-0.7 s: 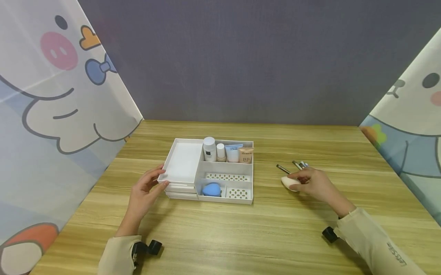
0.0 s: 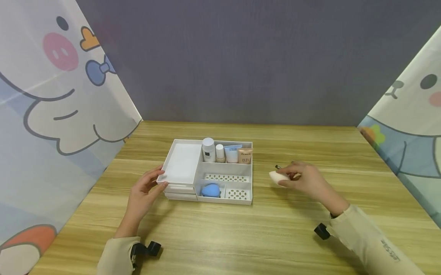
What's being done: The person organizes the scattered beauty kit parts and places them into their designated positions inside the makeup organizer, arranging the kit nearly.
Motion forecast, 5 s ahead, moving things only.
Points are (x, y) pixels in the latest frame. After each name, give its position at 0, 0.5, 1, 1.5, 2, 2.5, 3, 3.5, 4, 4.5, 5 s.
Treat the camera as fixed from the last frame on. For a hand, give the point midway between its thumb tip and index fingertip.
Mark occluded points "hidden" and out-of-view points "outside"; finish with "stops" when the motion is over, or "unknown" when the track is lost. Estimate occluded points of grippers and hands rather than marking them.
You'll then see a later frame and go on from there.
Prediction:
beige makeup sponge: (278, 178) (268, 176) (256, 178) (243, 182) (236, 188) (236, 192) (238, 191) stops
right hand: (281, 181) (271, 180) (258, 183) (244, 189) (236, 195) (237, 199) (240, 194) (258, 182) (280, 175) (290, 176) (296, 179)

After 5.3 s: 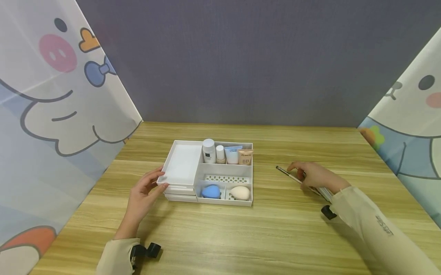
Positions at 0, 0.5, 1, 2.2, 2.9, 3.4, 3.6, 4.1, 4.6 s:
cream makeup brush with black tip: (298, 180) (298, 182) (298, 182) (282, 168) (273, 159) (257, 154) (249, 152) (233, 151) (212, 152)
right hand: (298, 181) (296, 183) (296, 182) (286, 164) (276, 156) (259, 151) (251, 150) (233, 147) (212, 148)

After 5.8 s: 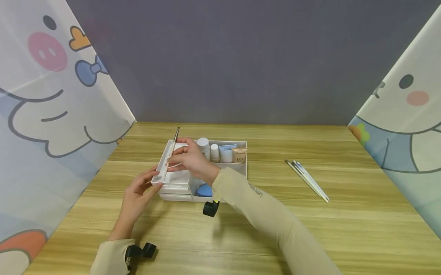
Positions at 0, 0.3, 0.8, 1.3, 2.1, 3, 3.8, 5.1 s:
cream makeup brush with black tip: (171, 154) (170, 156) (169, 161) stops
right hand: (167, 151) (166, 154) (166, 159) (164, 160) (164, 156) (186, 148) (219, 138) (275, 146)

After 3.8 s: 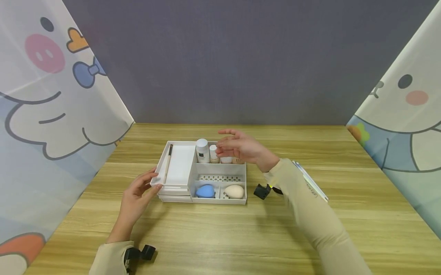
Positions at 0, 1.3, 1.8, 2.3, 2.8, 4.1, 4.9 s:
pale green makeup brush: (307, 181) (307, 181) (307, 181) (307, 181) (307, 181) (295, 182) (295, 184)
right hand: (218, 139) (274, 147) (289, 156) (300, 162) (303, 167) (296, 181) (296, 183)

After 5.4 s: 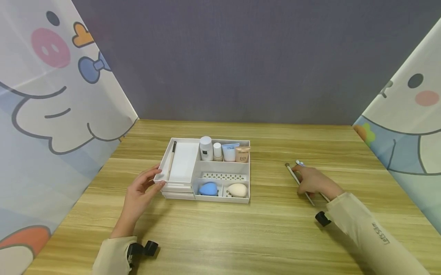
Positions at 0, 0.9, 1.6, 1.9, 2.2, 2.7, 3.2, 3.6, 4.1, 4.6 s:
pale green makeup brush: (300, 184) (294, 179) (287, 171) (284, 168) (282, 165) (276, 160) (269, 156) (261, 153) (249, 151) (234, 150)
right hand: (300, 183) (295, 176) (286, 169) (284, 165) (282, 163) (275, 157) (268, 152) (259, 149) (247, 147) (231, 146)

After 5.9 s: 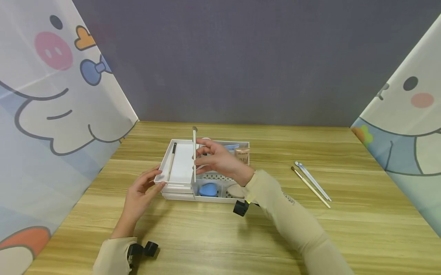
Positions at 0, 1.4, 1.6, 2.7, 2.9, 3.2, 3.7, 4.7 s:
pale green makeup brush: (194, 154) (177, 158) (177, 162) stops
right hand: (193, 151) (173, 157) (173, 157) (171, 157) (172, 156) (177, 155) (192, 156) (227, 163)

